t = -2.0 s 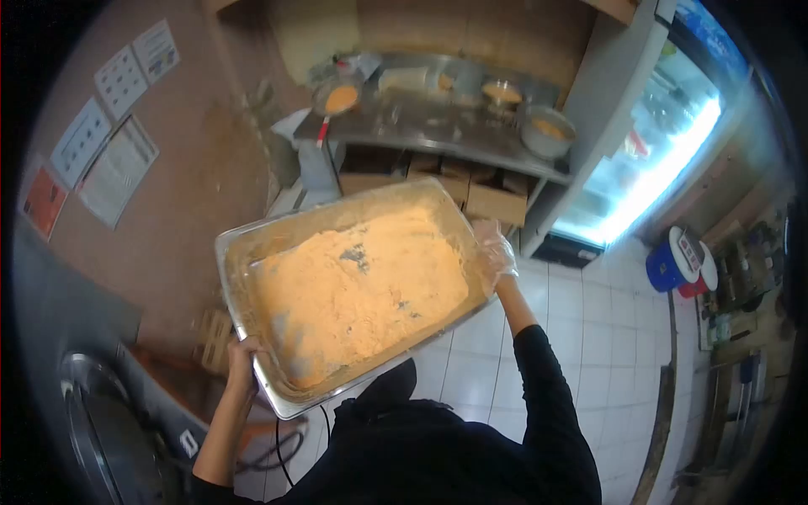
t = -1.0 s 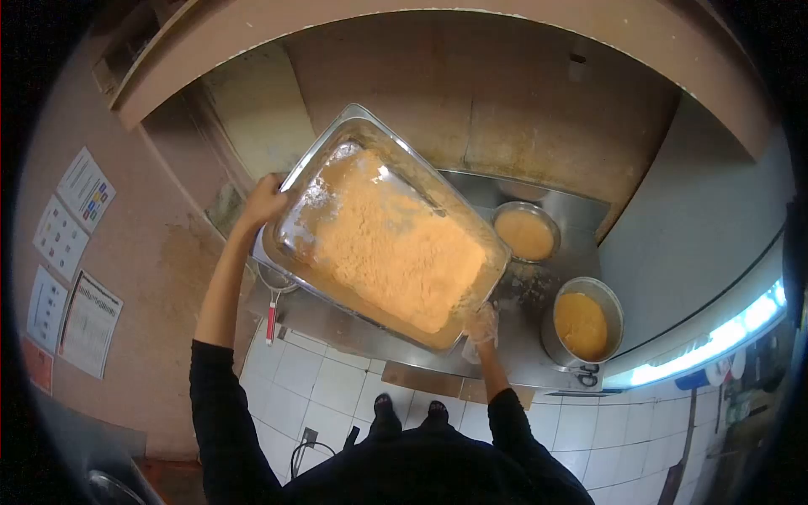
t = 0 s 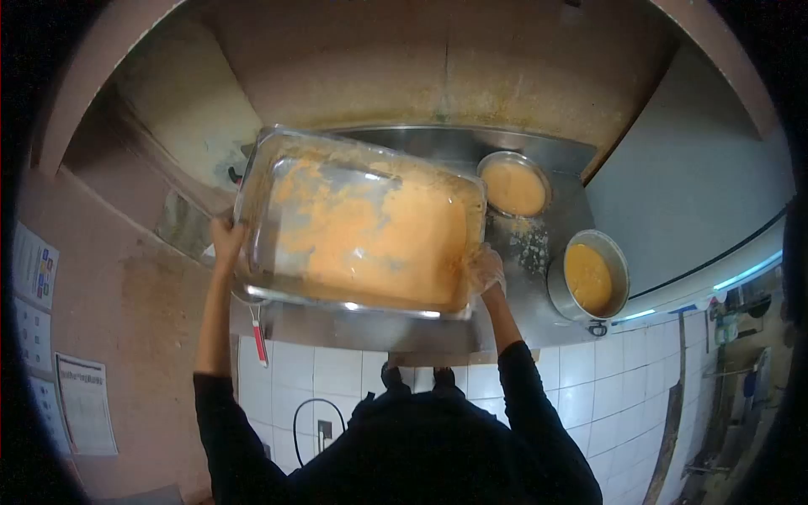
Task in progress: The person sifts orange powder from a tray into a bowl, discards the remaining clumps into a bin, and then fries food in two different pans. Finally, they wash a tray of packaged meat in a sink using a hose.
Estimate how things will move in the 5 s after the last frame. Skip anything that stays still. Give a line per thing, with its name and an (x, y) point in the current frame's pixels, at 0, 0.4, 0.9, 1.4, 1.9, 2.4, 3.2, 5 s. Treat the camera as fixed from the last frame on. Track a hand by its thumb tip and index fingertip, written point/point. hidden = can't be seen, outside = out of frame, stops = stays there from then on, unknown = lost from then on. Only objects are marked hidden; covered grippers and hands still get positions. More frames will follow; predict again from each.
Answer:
large rectangular steel tray: (361, 227) (356, 228) (342, 220) (336, 208) (345, 206) (351, 203) (359, 202) (402, 251)
mesh sieve with red handle: (252, 290) (252, 290) (252, 290) (252, 290) (252, 290) (252, 290) (252, 290) (246, 270)
left hand: (243, 221)/(244, 210) (236, 236)/(235, 229) (235, 235)/(232, 220) (237, 205)/(234, 202) (240, 201)/(235, 194) (236, 206)/(234, 192) (247, 199)/(243, 180) (209, 302)/(215, 325)
right hand: (471, 257)/(478, 258) (471, 254)/(477, 250) (425, 220)/(427, 206) (317, 260)/(308, 252) (337, 276)/(332, 270) (392, 235)/(394, 202) (450, 202)/(455, 181) (456, 259)/(458, 253)

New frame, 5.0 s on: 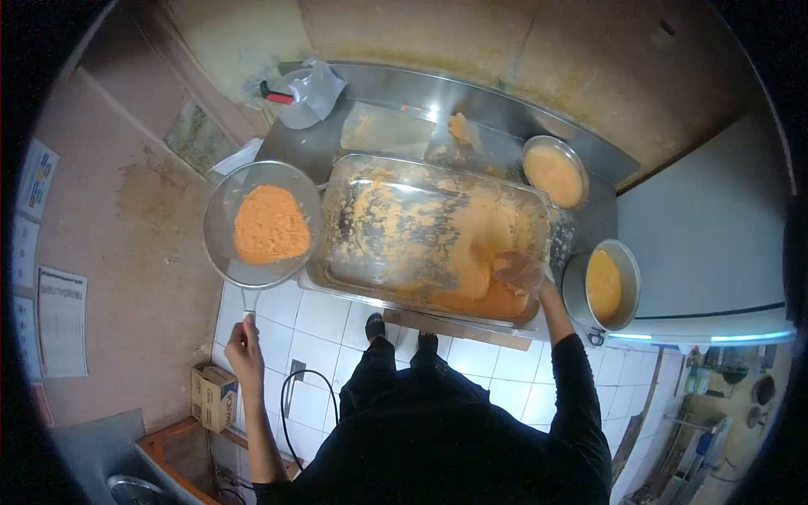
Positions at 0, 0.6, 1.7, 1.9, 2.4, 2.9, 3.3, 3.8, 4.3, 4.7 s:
mesh sieve with red handle: (263, 223) (393, 232) stops
left hand: (248, 317)/(254, 335) (357, 309)/(358, 323) (362, 295)/(363, 312) (362, 295)/(365, 310) (363, 303)/(362, 314) (360, 303)/(360, 316) (360, 300)/(362, 315) (358, 302)/(359, 314) stops
right hand: (497, 273)/(497, 261) (406, 247)/(398, 230) (526, 284)/(521, 272) (520, 296)/(514, 283) (489, 273)/(486, 247) (495, 242)/(492, 229) (508, 281)/(508, 264) (507, 287)/(500, 270) (497, 235)/(496, 219) (492, 317)/(487, 298)

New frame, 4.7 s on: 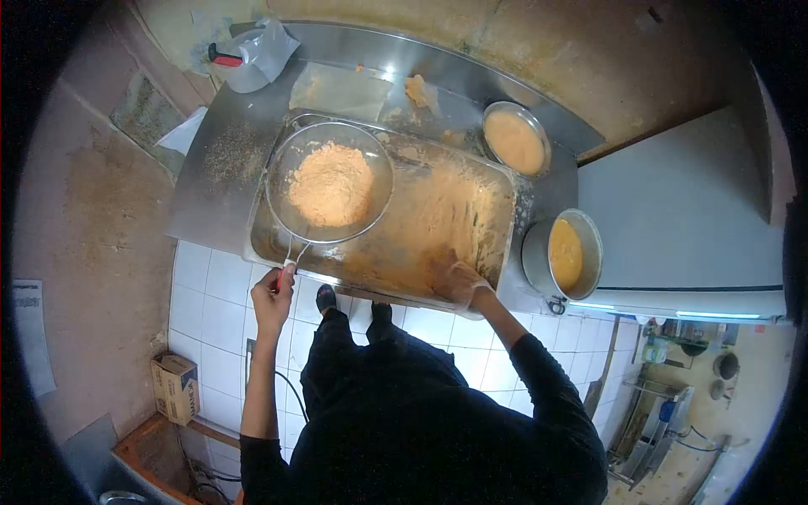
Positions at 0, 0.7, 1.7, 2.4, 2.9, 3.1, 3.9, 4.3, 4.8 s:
right hand: (442, 288)/(434, 268) (436, 189)/(425, 175) (476, 254)/(472, 245) (439, 300)/(434, 289) (446, 275)/(445, 266) (386, 192)/(379, 185) (434, 221)/(435, 211) (445, 281)/(442, 268) (446, 215)/(442, 200)

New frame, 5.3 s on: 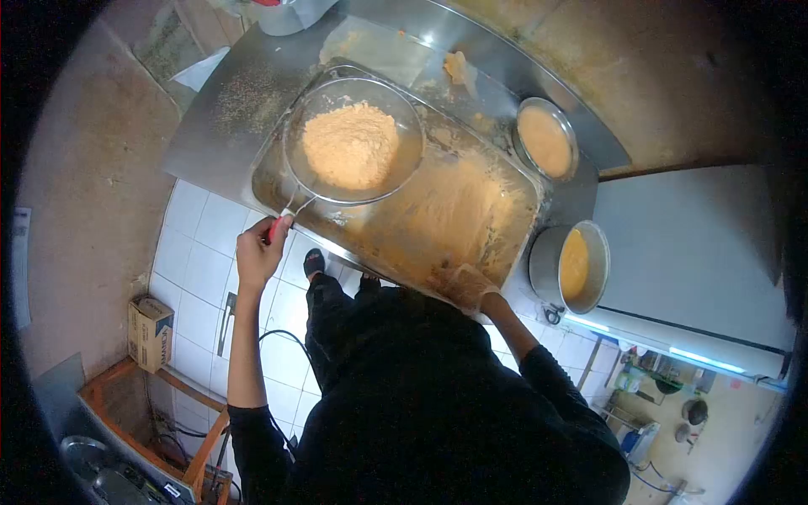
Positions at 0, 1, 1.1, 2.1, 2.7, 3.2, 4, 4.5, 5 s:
mesh sieve with red handle: (353, 140) (358, 153) (348, 154) (374, 148) (353, 153) (433, 178) (419, 180) (375, 156) (446, 198)
left hand: (287, 219)/(281, 234) (274, 231)/(260, 243) (258, 231)/(246, 240) (263, 185)/(257, 179) (248, 184)/(239, 185) (320, 202)/(310, 195) (306, 206)/(298, 201) (273, 190)/(262, 191) (336, 222)/(328, 211)
right hand: (438, 282)/(438, 276) (425, 167)/(438, 150) (420, 172)/(433, 156) (437, 184)/(436, 183) (433, 209)/(444, 207) (459, 215)/(468, 207) (477, 207)/(476, 195) (437, 205)/(448, 193) (479, 237)/(486, 225)

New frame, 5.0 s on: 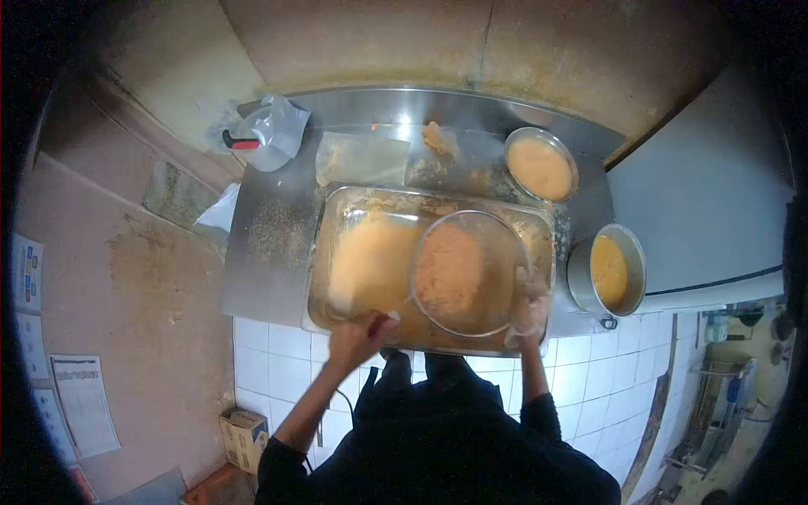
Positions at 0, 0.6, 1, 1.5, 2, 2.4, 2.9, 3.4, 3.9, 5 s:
mesh sieve with red handle: (470, 273) (433, 267) (434, 268) (424, 270) (422, 272) (413, 276) (407, 273) (412, 273) (413, 273) (407, 274)
left hand: (389, 325)/(381, 317) (360, 334)/(350, 332) (358, 338)/(348, 338) (360, 345)/(351, 342) (356, 348)/(347, 346) (344, 348)/(334, 346) (339, 345)/(331, 343) (347, 347)/(339, 345) (348, 342)/(338, 340) (343, 349)/(333, 347)
right hand: (512, 289)/(515, 275) (492, 271)/(496, 259) (491, 280)/(497, 270) (490, 274)/(493, 260) (480, 276)/(484, 267) (464, 273)/(464, 268) (465, 272)/(466, 267) (474, 276)/(471, 267) (474, 279)/(478, 263) (467, 283)/(469, 274)

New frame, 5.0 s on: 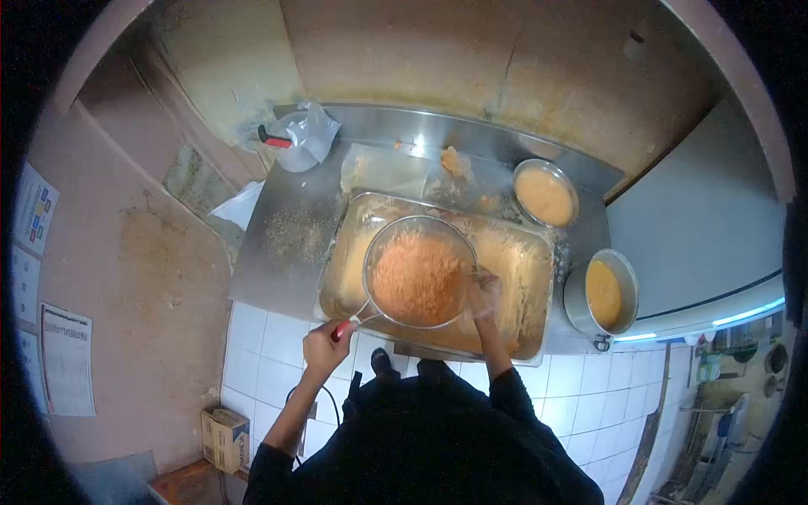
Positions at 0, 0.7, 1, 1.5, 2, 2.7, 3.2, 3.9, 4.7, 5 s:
mesh sieve with red handle: (420, 271) (467, 272) (467, 276) (429, 268) (434, 267) (435, 264) (428, 264) (419, 266) (433, 251) (392, 268)
left hand: (353, 336)/(342, 334) (386, 321)/(379, 316) (387, 321)/(382, 315) (357, 318)/(346, 316) (361, 327)/(352, 329) (363, 322)/(353, 321) (352, 322)/(342, 320) (346, 318)/(343, 317) (376, 318)/(367, 322) (344, 348)/(338, 355)
right hand: (473, 287)/(476, 280) (491, 280)/(494, 272) (489, 283)/(493, 278) (480, 271)/(476, 274) (489, 268)/(490, 271) (488, 271)/(485, 265) (477, 273)/(476, 270) (478, 284)/(492, 275) (474, 248)/(475, 236) (449, 169)/(453, 160)

